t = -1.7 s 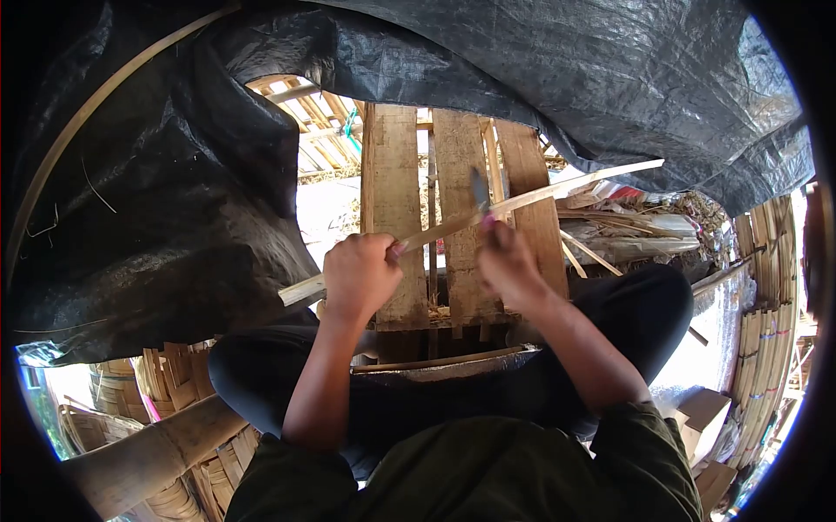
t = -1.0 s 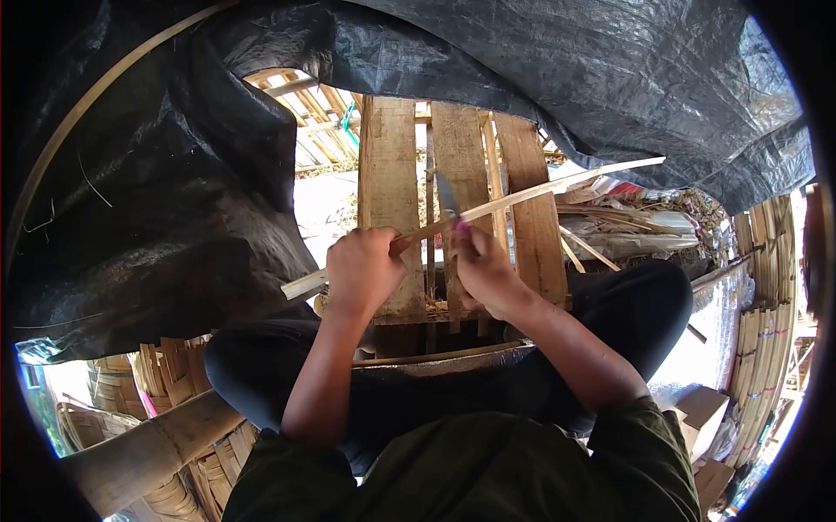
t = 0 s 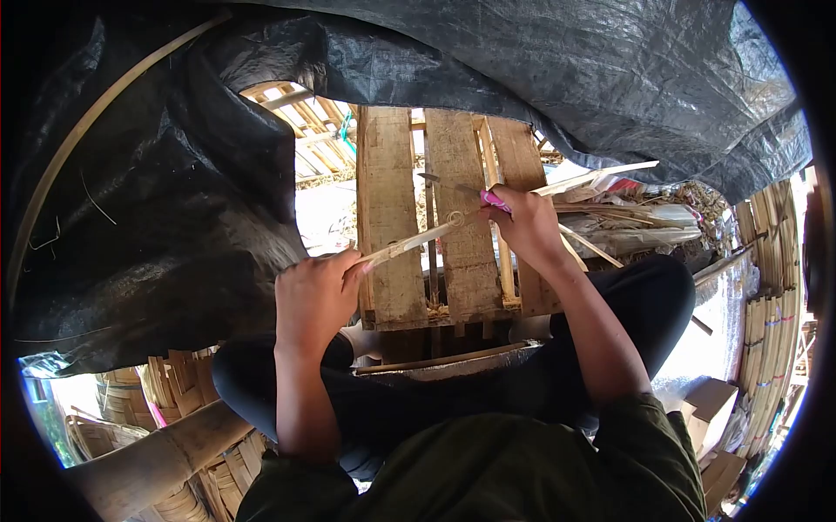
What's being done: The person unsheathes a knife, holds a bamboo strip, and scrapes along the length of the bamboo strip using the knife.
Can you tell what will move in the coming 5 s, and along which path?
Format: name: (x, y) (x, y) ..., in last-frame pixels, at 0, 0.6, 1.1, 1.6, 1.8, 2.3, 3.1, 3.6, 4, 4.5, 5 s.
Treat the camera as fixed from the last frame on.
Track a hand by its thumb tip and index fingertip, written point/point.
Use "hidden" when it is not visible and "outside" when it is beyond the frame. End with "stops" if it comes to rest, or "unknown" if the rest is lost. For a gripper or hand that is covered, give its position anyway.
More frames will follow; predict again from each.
long pale bamboo strip: (455, 224) (464, 224) (472, 222) (473, 221) (470, 222) (463, 221) (454, 216) (463, 220) (464, 218) (458, 218) (454, 213)
knife with pink handle: (479, 194) (488, 219) (517, 213) (447, 236) (472, 224) (495, 199) (493, 185) (504, 202) (521, 198) (504, 203) (502, 198)
left hand: (368, 262)/(353, 269) (391, 255)/(378, 259) (393, 252)/(382, 256) (397, 250)/(388, 254) (395, 252)/(386, 256) (362, 252)/(357, 257) (376, 255)/(358, 261) (386, 256)/(371, 265) (385, 253)/(369, 265) (370, 254)/(353, 267) (365, 251)/(350, 264)
right hand: (489, 210)/(489, 200) (487, 226)/(484, 248) (500, 220)/(488, 244) (446, 251)/(446, 270) (466, 236)/(460, 252) (478, 228)/(480, 235) (490, 198)/(495, 201) (503, 207)/(500, 234) (506, 212)/(512, 214) (514, 204)/(512, 227) (509, 195)/(507, 223)

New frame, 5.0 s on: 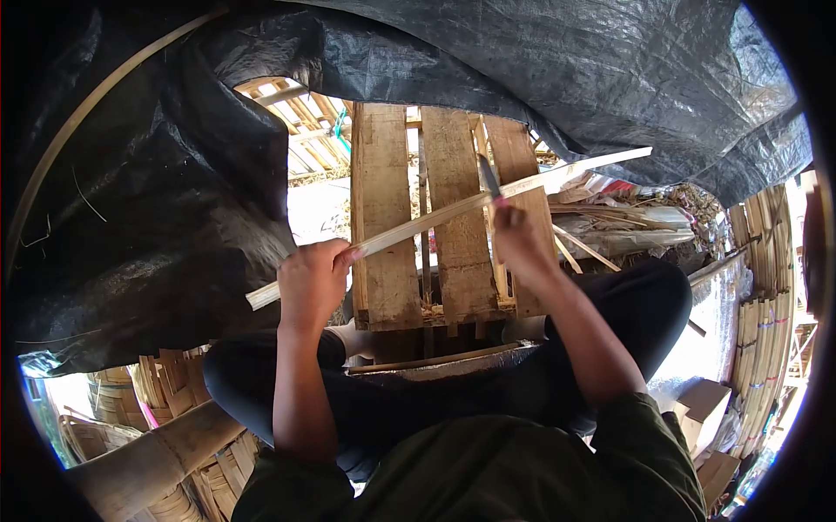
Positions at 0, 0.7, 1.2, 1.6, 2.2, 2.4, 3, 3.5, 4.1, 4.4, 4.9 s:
long pale bamboo strip: (449, 211) (453, 214) (453, 213) (458, 212) (462, 213) (463, 212) (469, 219) (464, 219) (464, 222) (464, 219) (473, 227)
knife with pink handle: (498, 197) (469, 214) (514, 193) (464, 216) (485, 203) (486, 206) (461, 220) (472, 214) (485, 211) (486, 211) (449, 228)
left hand: (358, 249)/(343, 262) (364, 248)/(347, 262) (370, 247)/(353, 255) (378, 245)/(363, 252) (394, 242)/(377, 250) (396, 243)/(381, 248) (395, 245)/(380, 257) (393, 244)/(378, 255) (399, 247)/(386, 260) (401, 248)/(390, 255) (407, 256)/(402, 255)
right hand: (504, 193)/(502, 222) (489, 215)/(485, 232) (506, 205)/(499, 222) (472, 220)/(471, 244) (483, 216)/(479, 237) (479, 221)/(479, 238) (467, 225)/(468, 249) (481, 228)/(481, 242) (478, 231)/(481, 247) (475, 233)/(472, 249) (449, 237)/(456, 237)

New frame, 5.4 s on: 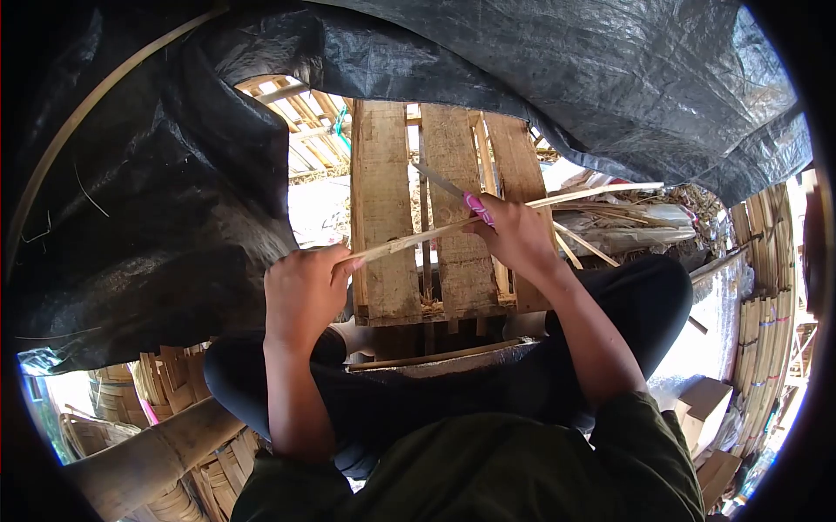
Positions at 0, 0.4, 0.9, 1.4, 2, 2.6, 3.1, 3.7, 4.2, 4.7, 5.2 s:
long pale bamboo strip: (452, 227) (456, 222) (468, 218) (475, 221) (478, 220) (457, 213) (457, 219) (457, 211) stops
knife with pink handle: (468, 197) (504, 195) (514, 204) (456, 229) (462, 225) (502, 199) (457, 199) (520, 194) (510, 195) (512, 193) (527, 185)
left hand: (360, 262)/(346, 264) (377, 253)/(368, 257) (391, 248)/(380, 257) (395, 249)/(385, 259) (397, 250)/(388, 257) (353, 246)/(349, 248) (364, 259)/(352, 249) (369, 249)/(343, 269) (369, 244)/(345, 267) (373, 245)/(349, 262) (368, 247)/(345, 259)
right hand: (469, 227)/(477, 203) (512, 195)/(512, 213) (503, 214)/(494, 235) (468, 240)/(465, 260) (466, 244)/(461, 256) (484, 215)/(495, 215) (473, 222)/(471, 197) (516, 204)/(513, 218) (512, 194)/(511, 212) (515, 194)/(511, 216) (523, 191)/(518, 213)

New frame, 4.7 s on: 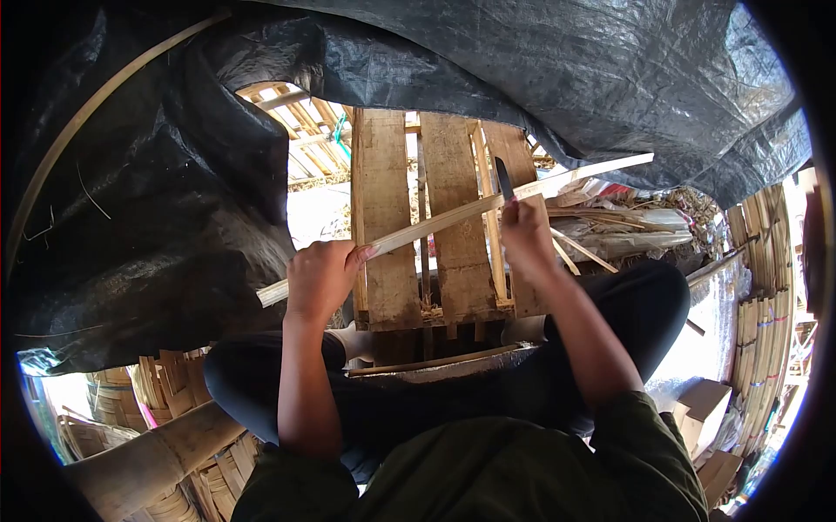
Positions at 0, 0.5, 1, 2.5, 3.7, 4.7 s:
knife with pink handle: (509, 198) (523, 190) (506, 200) (508, 203) (485, 215) (461, 225)
right hand: (512, 199)/(508, 221) (520, 197)/(515, 219) (514, 198)/(509, 221) (532, 203)/(527, 213) (495, 219)/(488, 232) (473, 231)/(470, 245)

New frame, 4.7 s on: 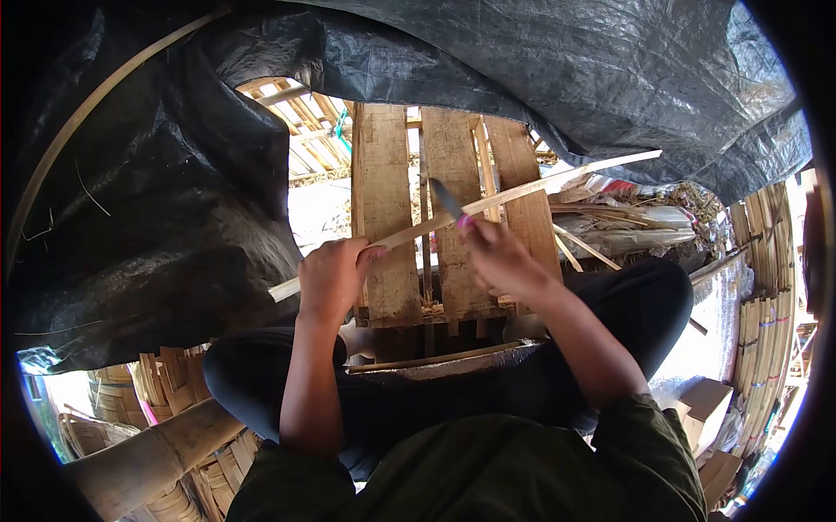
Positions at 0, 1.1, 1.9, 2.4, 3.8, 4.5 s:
long pale bamboo strip: (464, 211) (464, 219) (460, 227) (462, 228) (474, 227) (442, 211)
knife with pink handle: (461, 218) (494, 210) (498, 191) (510, 206) (458, 232) (528, 178)
left hand: (384, 248)/(361, 258) (394, 247)/(370, 266) (395, 260)/(378, 265) (390, 263)/(381, 262) (399, 264)/(391, 258) (325, 255)/(314, 268)
right hand: (474, 224)/(470, 239) (481, 229)/(482, 239) (498, 217)/(496, 218) (522, 206)/(507, 194) (457, 238)/(463, 237) (521, 190)/(530, 199)

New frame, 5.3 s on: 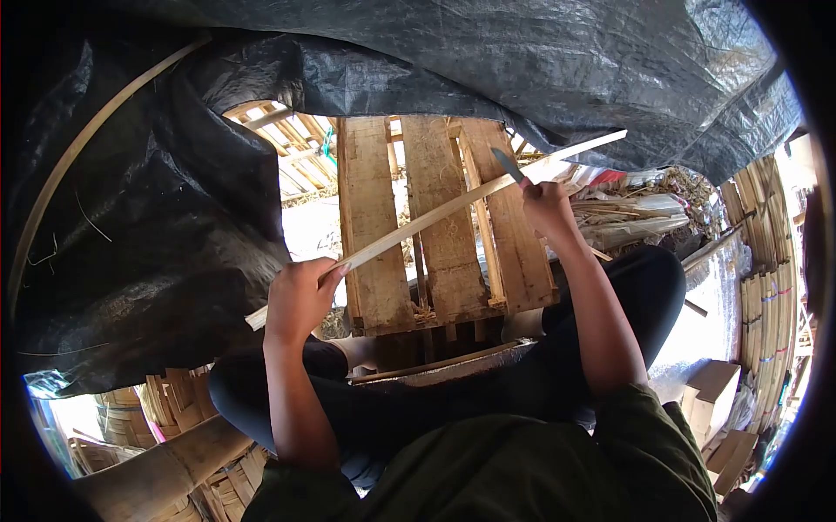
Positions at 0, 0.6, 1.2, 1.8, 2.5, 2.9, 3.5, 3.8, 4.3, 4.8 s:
knife with pink handle: (521, 180) (494, 185) (482, 192) (489, 187) (502, 181) (501, 185) (521, 178) (535, 179) (496, 195) (488, 203)
left hand: (346, 267)/(331, 280) (345, 256)/(330, 266) (348, 254)/(332, 267) (341, 259)/(324, 271) (352, 258)/(335, 272) (360, 259)/(339, 273) stops
right hand: (526, 182)/(527, 195) (500, 184)/(499, 210) (495, 186)/(496, 205) (495, 180)/(497, 200) (499, 185)/(499, 209) (500, 188)/(500, 209) (513, 184)/(511, 209) (515, 196)/(513, 210) (508, 201)/(502, 212) (496, 203)/(494, 221)

